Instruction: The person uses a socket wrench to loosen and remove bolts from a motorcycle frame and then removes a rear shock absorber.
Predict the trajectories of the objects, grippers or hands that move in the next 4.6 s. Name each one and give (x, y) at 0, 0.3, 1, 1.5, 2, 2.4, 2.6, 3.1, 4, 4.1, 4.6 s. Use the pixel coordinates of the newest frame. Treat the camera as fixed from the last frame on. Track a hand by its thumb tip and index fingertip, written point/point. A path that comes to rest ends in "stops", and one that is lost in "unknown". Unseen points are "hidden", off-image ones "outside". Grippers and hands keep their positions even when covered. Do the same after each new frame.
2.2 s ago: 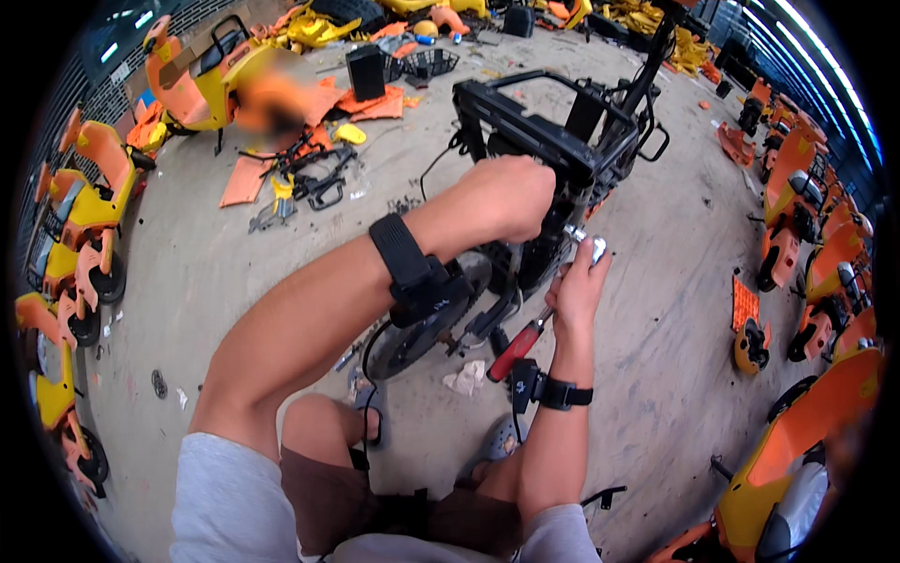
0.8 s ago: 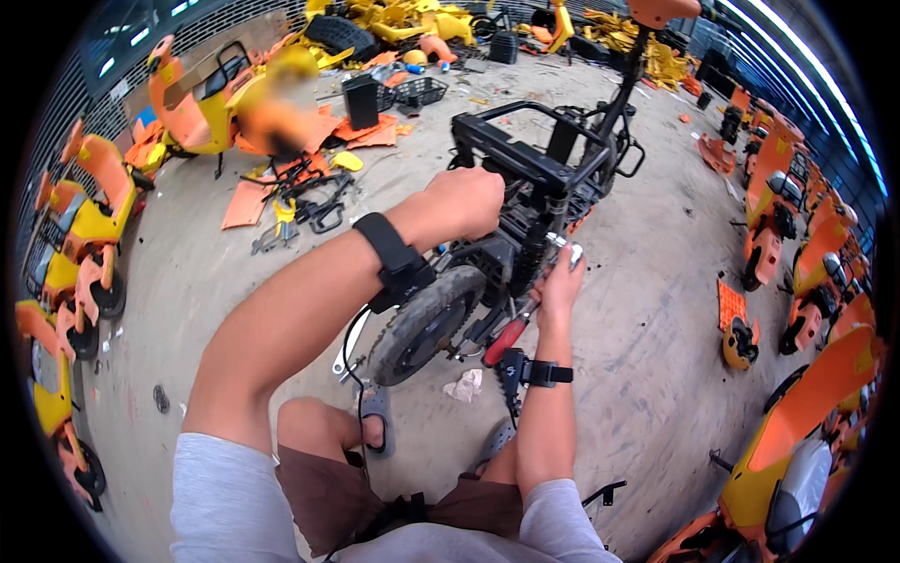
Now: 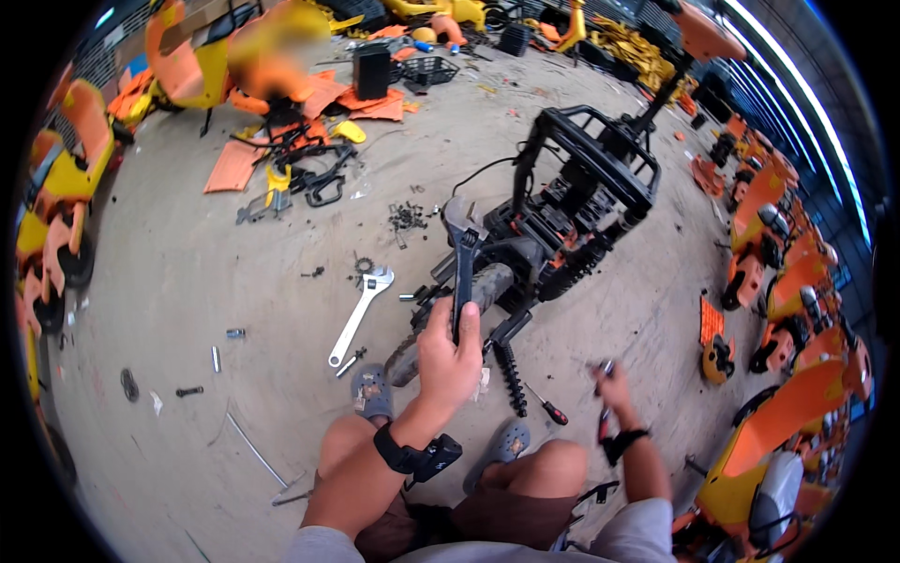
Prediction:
red-handled ratchet socket wrench: (605, 404) (592, 417) (562, 445) stops
black-handled adjustable wrench: (464, 267) (459, 264) (467, 265) (445, 260) (443, 263) (438, 265) (447, 274) (433, 325) (419, 322) (414, 321) (409, 313)
black coil-spring shock absorber: (577, 265) (577, 265) (586, 263) (559, 286) (566, 284) (563, 278) (562, 283) (547, 297) stops
left hand: (475, 305)/(473, 312) (471, 302)/(473, 308) (475, 301)/(476, 303) (457, 296)/(460, 300) (450, 301)/(451, 306) (446, 300)/(449, 307) (454, 305)/(456, 312) (439, 314)/(445, 323) (420, 305)/(428, 316) (417, 304)/(424, 315) (410, 301)/(419, 312)
right hand: (595, 368)/(602, 371) (533, 446)/(543, 444) (546, 286)/(565, 273) (523, 302)/(523, 304) (526, 300)/(529, 298) (523, 302)/(531, 298) (543, 318)/(560, 297) (663, 457)/(658, 448) (659, 562)/outside outside (644, 548)/(646, 562)

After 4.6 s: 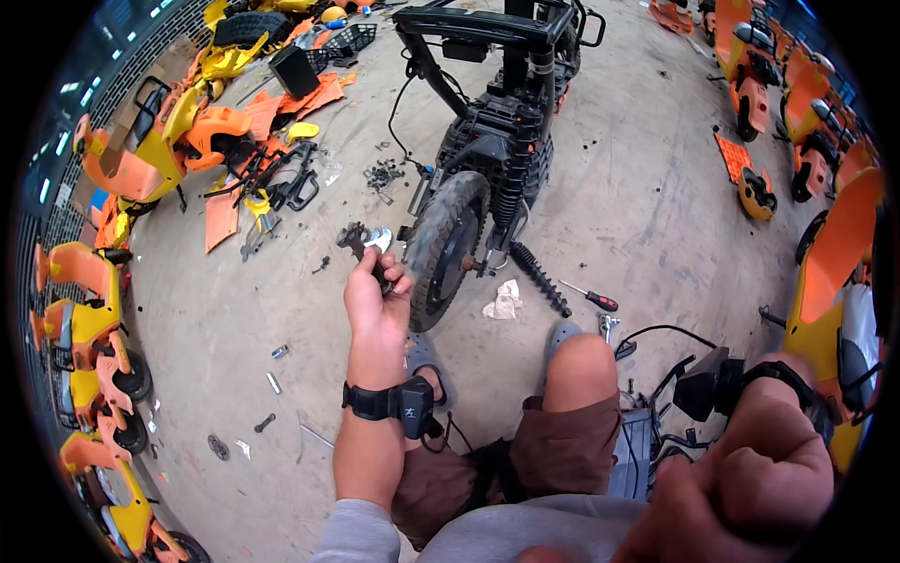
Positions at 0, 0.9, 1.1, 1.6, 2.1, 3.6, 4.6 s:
black-handled adjustable wrench: (368, 258) (353, 252) (352, 249) (356, 246) (332, 253) hidden hidden
black coil-spring shock absorber: (540, 280) (540, 280) (540, 280) (540, 280) (538, 278) (594, 334) (575, 343)
left hand: (366, 247)/(377, 252) (358, 245)/(369, 245) (367, 237)/(377, 238) (364, 238)/(373, 239) (341, 254)/(352, 252) unknown
right hand: (637, 483)/(639, 509) (622, 516)/(566, 539) (649, 491)/(652, 513) (592, 403)/(574, 408) (564, 306)/(573, 294) (608, 346)/(607, 358) (578, 345)/(596, 335)

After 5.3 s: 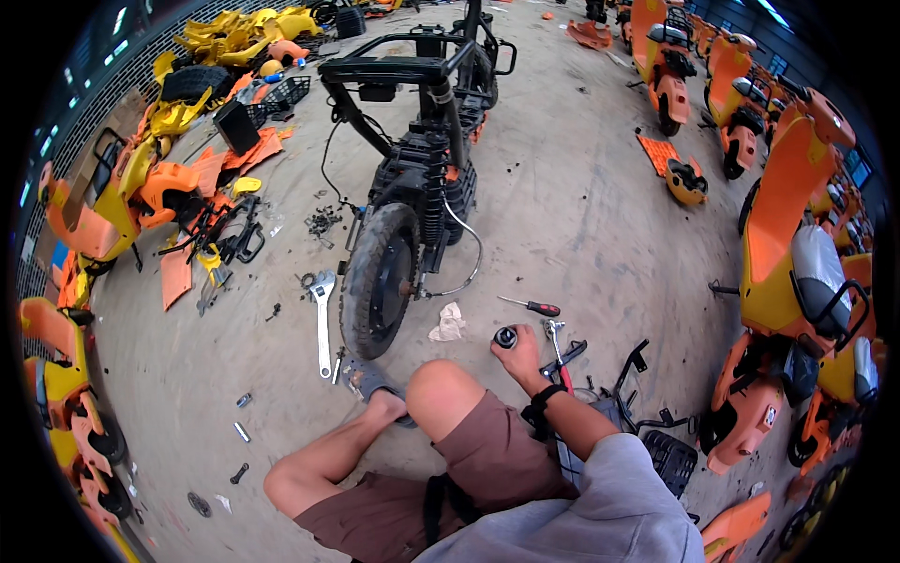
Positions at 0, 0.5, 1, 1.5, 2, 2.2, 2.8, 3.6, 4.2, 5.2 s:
black coil-spring shock absorber: (506, 339) (505, 341) (509, 345) (508, 347) (507, 349) (505, 350) (503, 269) (366, 390) (370, 367) (334, 336)
left hand: (391, 429)/(389, 425) (404, 411)/(403, 402) (388, 430)/(381, 420) (373, 445)/(362, 436) (362, 461)/(347, 452) (357, 468)/(341, 460) (245, 504)/(235, 497) (392, 414)/(405, 411) (421, 405)/(395, 379) (366, 370)/(343, 362)
right hand: (494, 343)/(510, 329) (493, 348)/(505, 330) (498, 350)/(508, 334) (498, 352)/(508, 335) (497, 355)/(508, 338) (498, 357)/(506, 338) (525, 280)/(528, 246) (358, 304)/(340, 318) (360, 363)/(369, 344) (340, 312)/(334, 311)

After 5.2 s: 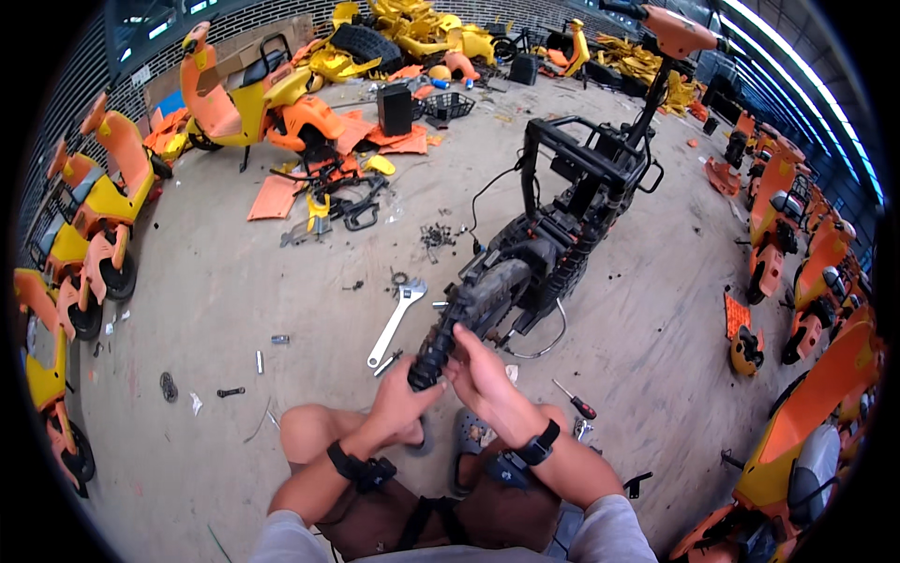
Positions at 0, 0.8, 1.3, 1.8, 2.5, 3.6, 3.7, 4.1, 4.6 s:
black coil-spring shock absorber: (440, 342) (487, 212) (482, 216) (480, 216) (495, 195) (499, 197) (496, 231) (490, 236) (498, 217)
left hand: (443, 383)/(424, 366) (487, 244)/(472, 235) (480, 244)/(466, 238) (477, 242)/(466, 239) (484, 234)/(482, 214) (489, 243)/(484, 229) (494, 241)/(484, 230) (496, 246)/(487, 238) (494, 246)/(481, 243)
right hand: (457, 327)/(445, 321) (489, 249)/(488, 244) (484, 254)/(481, 252) (493, 259)/(490, 254) (431, 185)/(423, 159) (434, 186)/(430, 170) (456, 183)/(454, 168) (463, 186)/(468, 174) (572, 166)/(573, 145)

